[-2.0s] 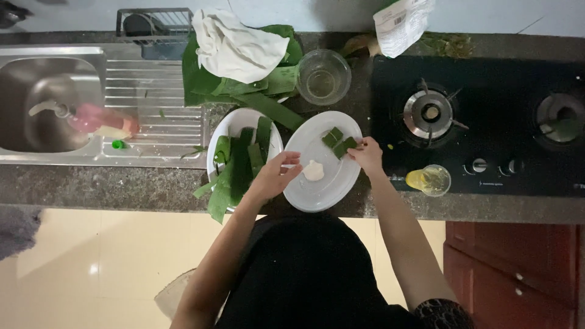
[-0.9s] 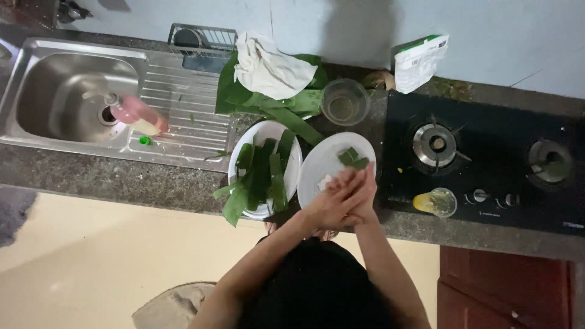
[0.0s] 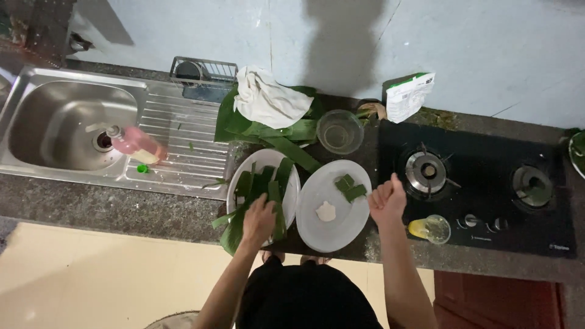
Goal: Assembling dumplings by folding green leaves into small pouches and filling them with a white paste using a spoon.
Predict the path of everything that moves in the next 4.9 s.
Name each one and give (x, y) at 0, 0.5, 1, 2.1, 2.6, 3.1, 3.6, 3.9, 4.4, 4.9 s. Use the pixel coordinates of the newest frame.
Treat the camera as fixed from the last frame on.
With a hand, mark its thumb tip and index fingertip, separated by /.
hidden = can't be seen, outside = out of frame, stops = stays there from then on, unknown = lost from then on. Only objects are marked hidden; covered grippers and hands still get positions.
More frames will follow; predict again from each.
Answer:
long green banana leaf strip: hidden hidden (256, 187) (335, 182) (338, 172) (352, 187) (335, 195) (348, 181) (361, 191) (341, 183)
left hand: (274, 214)/(273, 202) (249, 203)/(249, 208) (248, 199)/(243, 199) (326, 201)/(326, 196) (333, 196)/(334, 193) (337, 180)/(339, 189) (334, 183)/(349, 188) (339, 192)/(338, 172) (347, 212)/(341, 221) (320, 207)/(324, 199)
right hand: (395, 175)/(388, 198) (387, 178)/(375, 189) (375, 178)/(366, 188) (333, 184)/(344, 170) (388, 175)/(355, 182) (379, 178)/(335, 195) (333, 202)/(335, 206) (341, 188)/(347, 197) (363, 173)/(366, 179) (402, 179)/(393, 174)

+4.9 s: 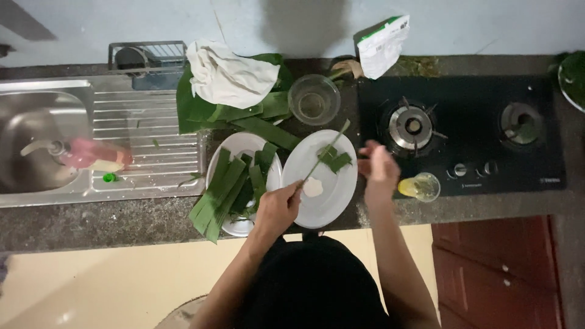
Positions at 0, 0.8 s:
long green banana leaf strip: (318, 163) (385, 200)
left hand: (299, 192)/(302, 183) (340, 229)/(334, 226)
right hand: (382, 149)/(373, 143) (372, 195)/(363, 194)

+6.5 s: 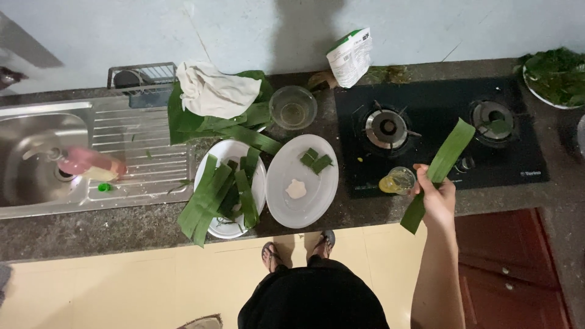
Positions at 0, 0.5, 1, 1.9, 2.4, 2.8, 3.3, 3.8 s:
long green banana leaf strip: (439, 172) (439, 169) (403, 155) (389, 172) (384, 216) (368, 217) (321, 190) (315, 182)
right hand: (420, 167)/(415, 168) (418, 166)/(415, 165) (405, 146)/(382, 156) (386, 173)/(377, 177) (367, 225)/(368, 217) (352, 213)/(348, 215) (306, 183)/(309, 200) (294, 195)/(313, 202)

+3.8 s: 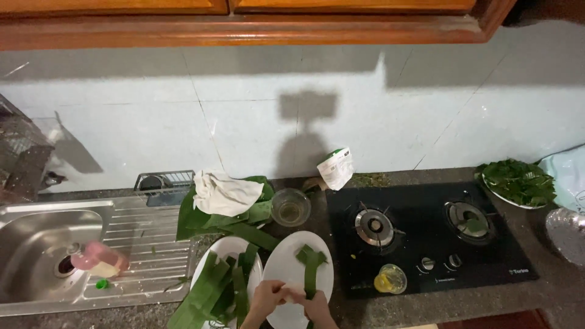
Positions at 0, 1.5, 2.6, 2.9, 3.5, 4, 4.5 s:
long green banana leaf strip: (311, 279) (313, 257) (331, 266) (315, 280) (310, 283) (304, 273) (312, 276)
left hand: (288, 288)/(278, 295) (290, 246)/(291, 242) (297, 282)/(294, 279) (300, 279)/(300, 277) (284, 274)/(286, 274) (290, 277)/(290, 274) (284, 274)/(282, 273)
right hand: (291, 293)/(309, 302) (297, 251)/(298, 259) (314, 264)/(316, 269) (300, 286)/(306, 289) (297, 291)/(306, 295) (288, 280)/(292, 283) (315, 255)/(301, 262)

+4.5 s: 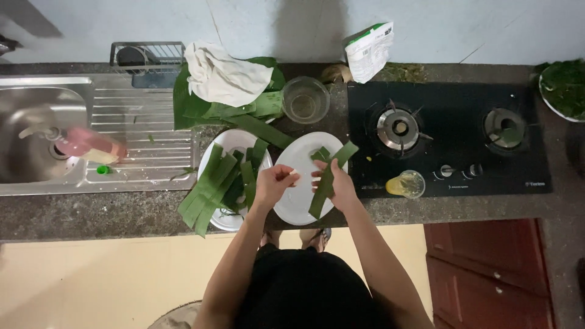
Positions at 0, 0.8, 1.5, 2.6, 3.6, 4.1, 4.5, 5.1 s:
long green banana leaf strip: (328, 178) (342, 165) (323, 179) (323, 199) (311, 210) (311, 198) (303, 195) (304, 187)
small white dough piece: (294, 175) (311, 195) (304, 188) (286, 180) (303, 201) hidden hidden hidden
left hand: (298, 175)/(295, 173) (312, 194)/(315, 182) (304, 177)/(306, 180) (288, 174)/(292, 173) (308, 208)/(305, 204) (306, 194)/(303, 200) (303, 185)/(306, 188) (304, 185)/(304, 185)
right hand: (334, 157)/(316, 163) (345, 149)/(342, 156) (304, 183)/(322, 188) (315, 204)/(330, 209) (311, 206)/(309, 204) (315, 195)/(312, 193) (313, 187)/(308, 185) (309, 187)/(308, 184)

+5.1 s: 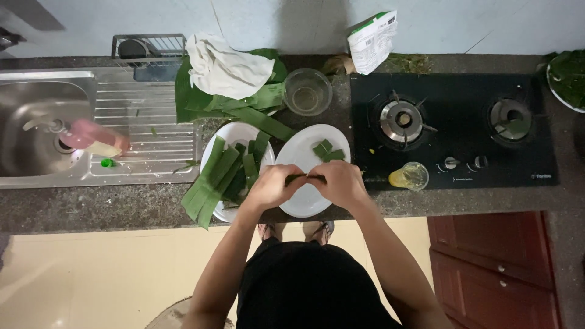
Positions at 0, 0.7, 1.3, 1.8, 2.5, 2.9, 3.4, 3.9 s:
long green banana leaf strip: (305, 178) (304, 178) (291, 176) (291, 179) (279, 184) (249, 185) (258, 183) (285, 160)
small white dough piece: hidden hidden hidden hidden (241, 177) (225, 179) (236, 178) (251, 178)
left hand: (306, 176)/(305, 177) (305, 180)/(304, 175) (295, 170)/(297, 179) (297, 181)/(296, 185) (239, 177)/(246, 179) (223, 177)/(228, 177) (238, 168)/(230, 153) (255, 182)/(243, 160)
right hand: (310, 178)/(310, 175) (309, 177)/(310, 176) (299, 175)/(299, 176) (299, 180)/(303, 180) (272, 183)/(276, 186) (233, 174)/(250, 163) (258, 184)/(265, 190) (285, 162)/(281, 170)

